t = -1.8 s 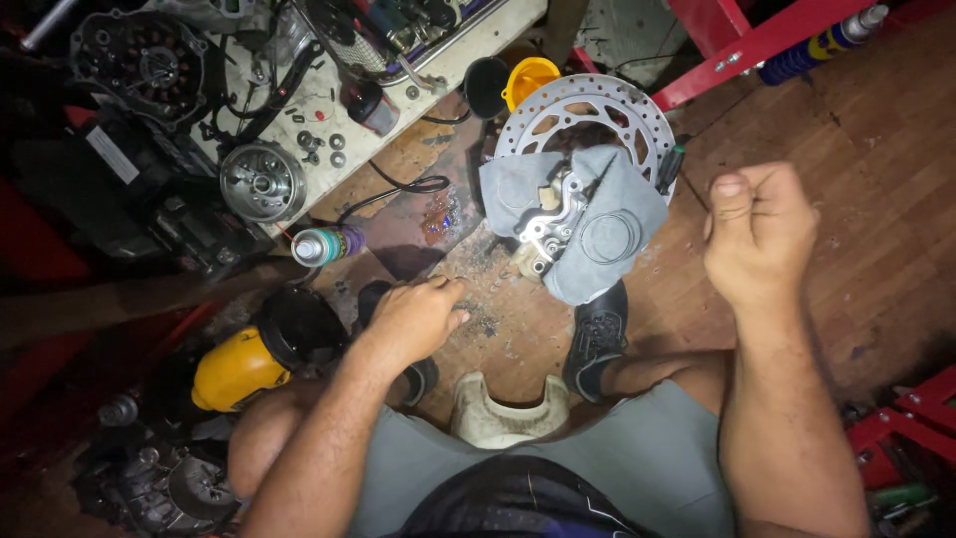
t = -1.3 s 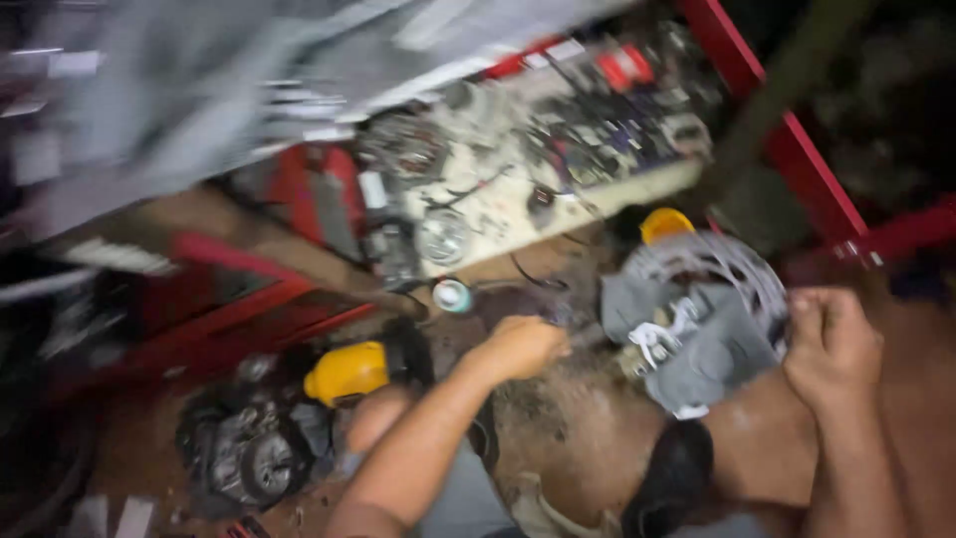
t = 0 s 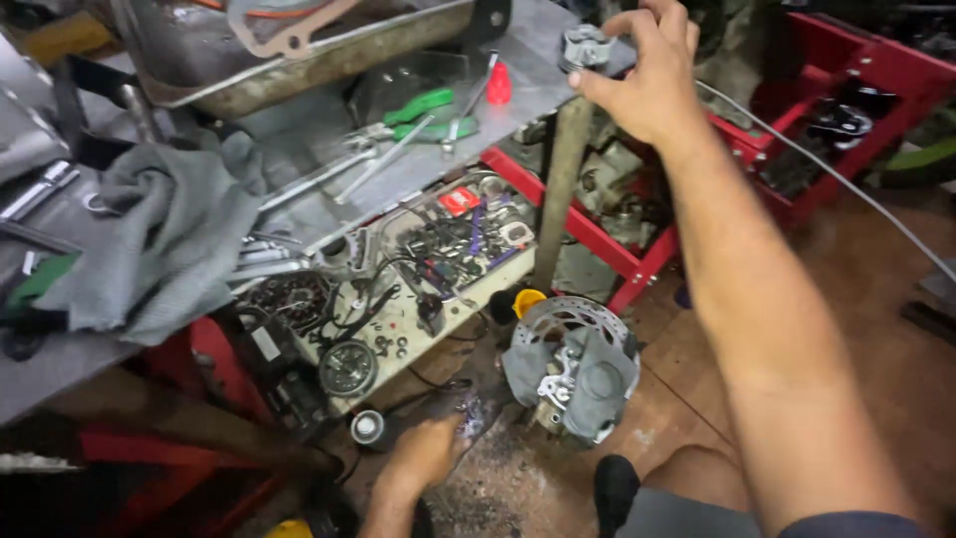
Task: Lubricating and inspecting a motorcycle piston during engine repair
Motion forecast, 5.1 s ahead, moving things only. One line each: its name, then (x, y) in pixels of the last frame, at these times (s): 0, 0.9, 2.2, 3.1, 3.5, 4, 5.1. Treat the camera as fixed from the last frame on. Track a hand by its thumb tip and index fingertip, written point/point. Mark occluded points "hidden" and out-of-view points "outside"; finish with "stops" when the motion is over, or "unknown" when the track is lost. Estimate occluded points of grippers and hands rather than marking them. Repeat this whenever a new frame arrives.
silver piston with wrist pin: (592, 49) (535, 363) (503, 406) (514, 457) (514, 470) (435, 416) (359, 420)
left hand: (467, 442)/(462, 429) (480, 393)/(475, 356) (487, 433)/(482, 394) (507, 451)/(513, 415) (503, 458)/(513, 434) (440, 415)/(427, 388) (352, 421)/(336, 412)
right hand: (574, 82)/(607, 32) (595, 345)/(525, 356) (508, 457)/(515, 407) (511, 411)/(489, 410) (524, 414)/(488, 420) (568, 350)/(561, 343) (425, 334)/(450, 317)

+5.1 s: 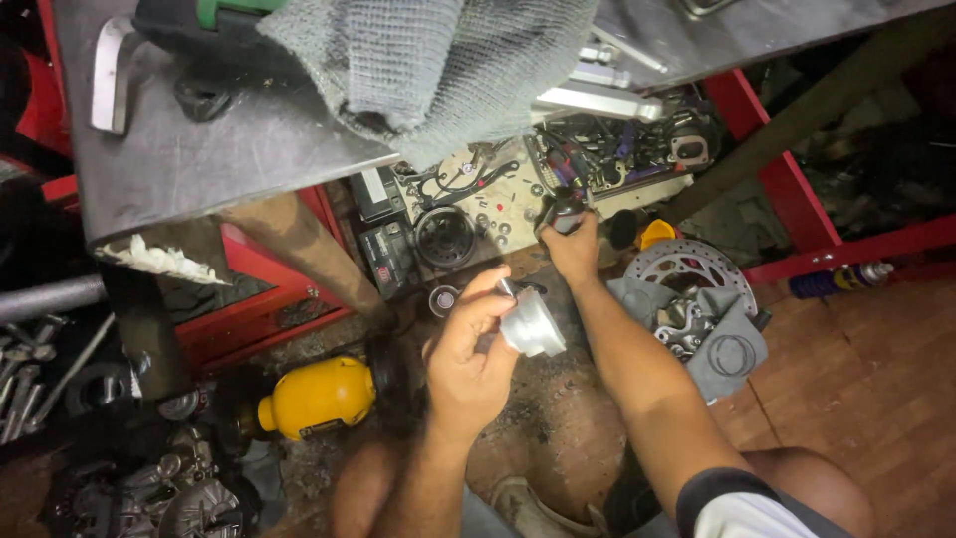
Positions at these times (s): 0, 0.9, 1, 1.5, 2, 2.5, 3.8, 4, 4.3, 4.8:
silver piston with wrist pin: (530, 324) (634, 398) (646, 404) (661, 412) (662, 410) (631, 377) (640, 376) stops
black lubricant bottle with red-edged label: (566, 215) (925, 477) outside outside (881, 532) (835, 513) (801, 486) (804, 488) (804, 491) (811, 497)
left hand: (518, 322)/(507, 307) (607, 387)/(617, 390) (619, 392)/(626, 393) (634, 403)/(642, 403) (636, 400)/(643, 394) (611, 375)/(603, 367) (623, 376)/(611, 366) stops
right hand: (540, 228)/(571, 218) (940, 530)/outside outside outside outside (827, 534)/(937, 518) (794, 506)/(902, 493) (795, 513)/(902, 497) stops

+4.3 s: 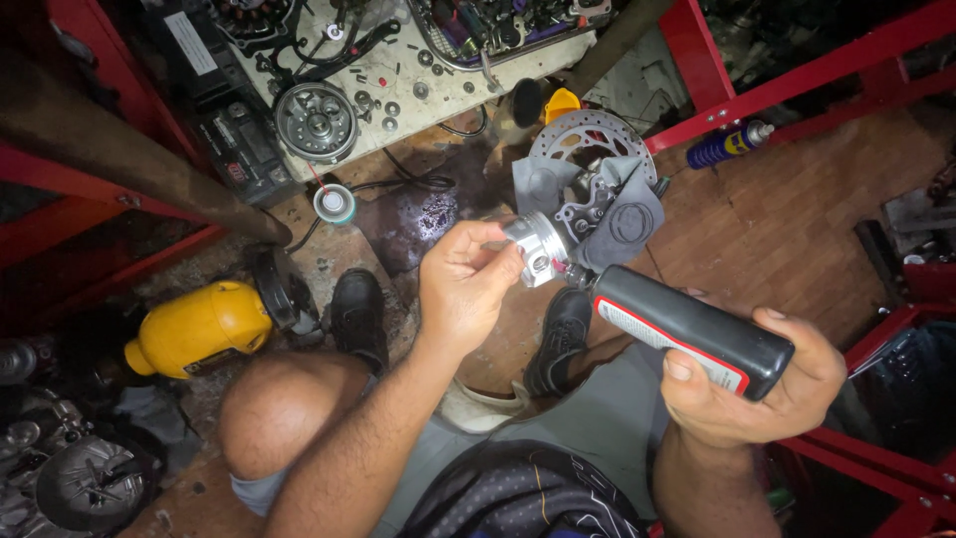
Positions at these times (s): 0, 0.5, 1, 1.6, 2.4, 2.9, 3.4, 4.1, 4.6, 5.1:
silver piston with wrist pin: (538, 250) (537, 250) (538, 249) (562, 272) (565, 276) (563, 275) (559, 277) (503, 236) (518, 236) (519, 234)
black lubricant bottle with red-edged label: (684, 329) (687, 332) (683, 333) (726, 338) (717, 347) (709, 352) (721, 348) (665, 320) stops
left hand: (518, 250)/(507, 240) (518, 250)/(506, 242) (519, 253)/(506, 241) (537, 266)/(541, 264) (543, 272)/(544, 272) (539, 274)/(542, 268) (536, 270)/(534, 257) (513, 252)/(521, 227) (522, 248)/(533, 232) (520, 245)/(529, 232)
right hand: (677, 356)/(769, 322) (681, 355)/(770, 323) (675, 359)/(764, 325) (736, 367)/(815, 324) (715, 367)/(802, 336) (707, 377)/(788, 347) (732, 374)/(804, 337) (668, 351)/(737, 317) (656, 343)/(738, 314) (659, 337)/(744, 313)

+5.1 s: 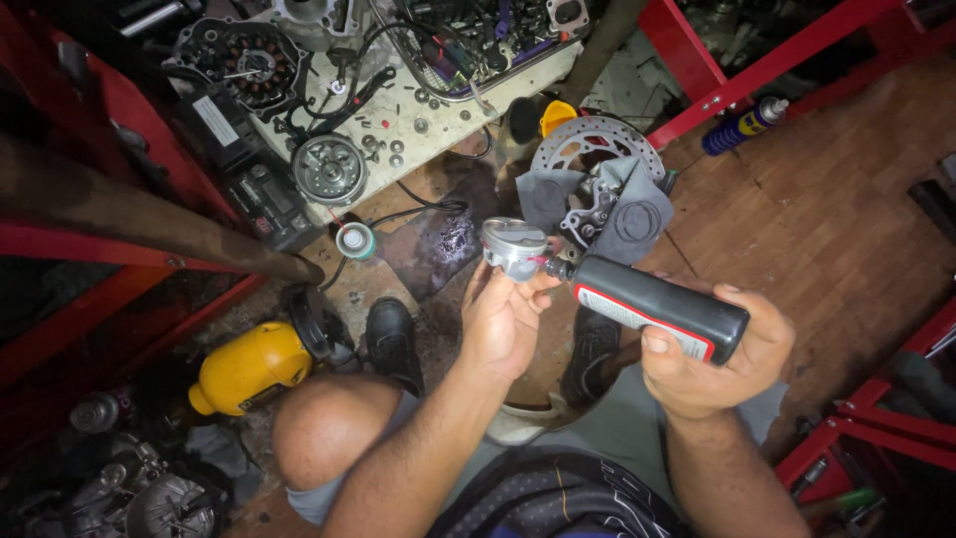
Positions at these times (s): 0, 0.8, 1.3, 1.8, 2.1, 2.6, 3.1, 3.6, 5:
silver piston with wrist pin: (514, 247) (514, 248) (505, 245) (448, 239) (445, 227) (459, 232) (471, 238) (485, 227) (526, 274)
black lubricant bottle with red-edged label: (653, 306) (658, 304) (712, 250) (680, 171) (797, 46) hidden hidden hidden hidden
left hand: (515, 256)/(524, 242) (520, 260)/(524, 248) (511, 254)/(531, 244) (436, 254)/(419, 219) (431, 241)/(415, 213) (446, 237)/(432, 215) (455, 247)/(436, 221) (480, 226)/(457, 197) (524, 268)/(507, 245)
right hand: (646, 329)/(728, 296) (668, 331)/(735, 289) (758, 270)/(751, 238) (730, 198)/(681, 196) (761, 106)/(756, 113) outside (706, 108)/(714, 111) (558, 179)/(558, 189) (559, 246)/(563, 240)

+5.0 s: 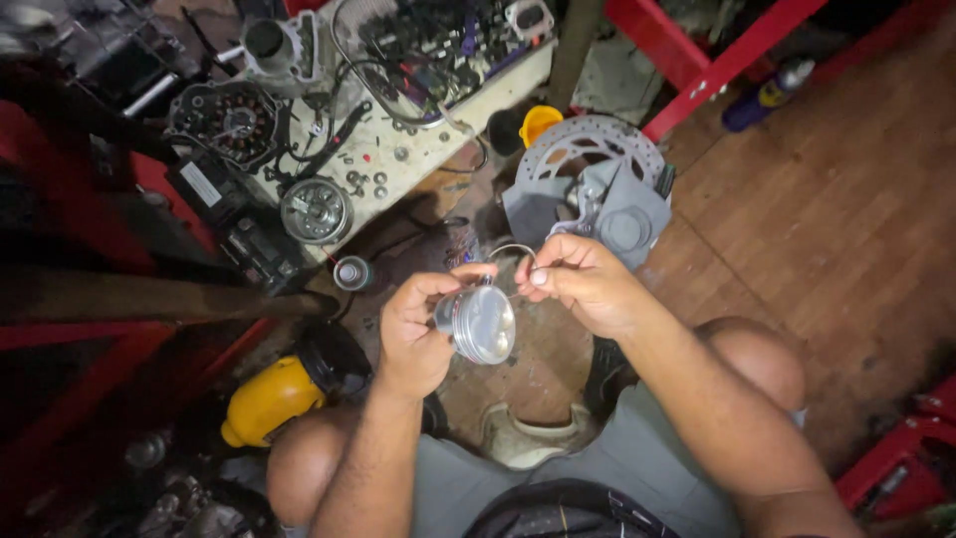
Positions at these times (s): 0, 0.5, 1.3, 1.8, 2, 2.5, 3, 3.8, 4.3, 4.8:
silver piston with wrist pin: (478, 323) (471, 310) (489, 295) (502, 286) (502, 284) (513, 277) (521, 281) (500, 270) (491, 269) (488, 269)
left hand: (473, 318)/(458, 293) (476, 295)/(457, 282) (485, 293)/(467, 279) (486, 283)/(481, 273) (483, 281)/(471, 273) (498, 296)/(497, 285) (510, 304)/(508, 281) (504, 294)/(497, 280) (504, 291)/(499, 292) (498, 291)/(494, 289)
right hand: (530, 278)/(534, 271) (536, 275)/(524, 262) (547, 255)/(551, 243) (527, 282)/(533, 273) (523, 282)/(529, 274) (533, 263)/(538, 255) (540, 266)/(544, 259) (540, 265)/(544, 263) (513, 286)/(517, 284) (506, 287)/(513, 284)

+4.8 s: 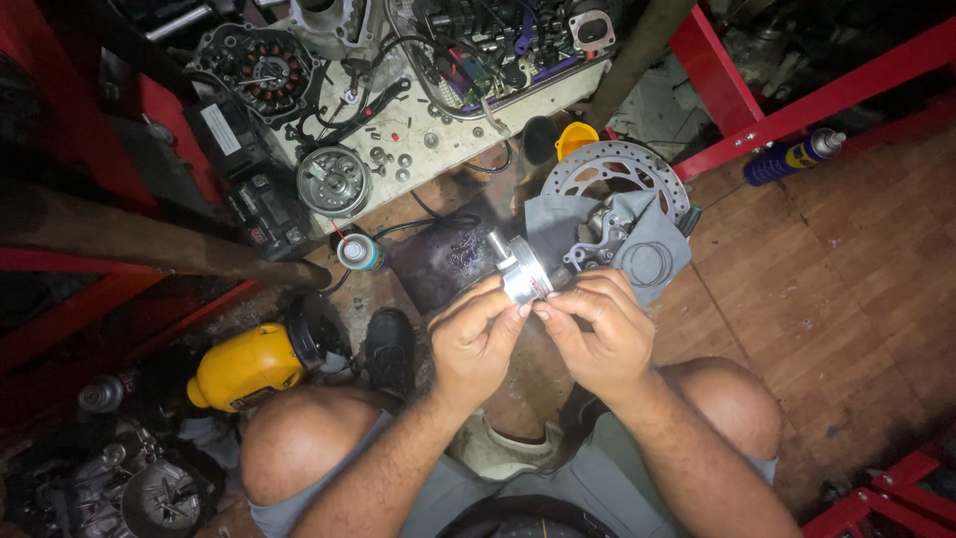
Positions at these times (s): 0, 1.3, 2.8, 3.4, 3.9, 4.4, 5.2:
silver piston with wrist pin: (524, 275) (527, 273) (544, 301) (549, 304) (551, 303) (548, 295) (540, 292)
thin metal piston ring: (536, 271) (537, 275) (555, 300) (559, 303) (562, 300) (559, 292) hidden
left hand: (528, 300)/(525, 297) (523, 297)/(513, 276) (545, 331)/(530, 317) (550, 333)/(543, 320) (551, 332)/(546, 319) (541, 323)/(542, 308) (543, 313)/(540, 296)
right hand: (542, 298)/(549, 296) (552, 273)/(548, 246) (559, 315)/(550, 251) (563, 315)/(555, 260) (560, 310)/(560, 260) (549, 309)/(556, 263) (538, 297)/(537, 260)

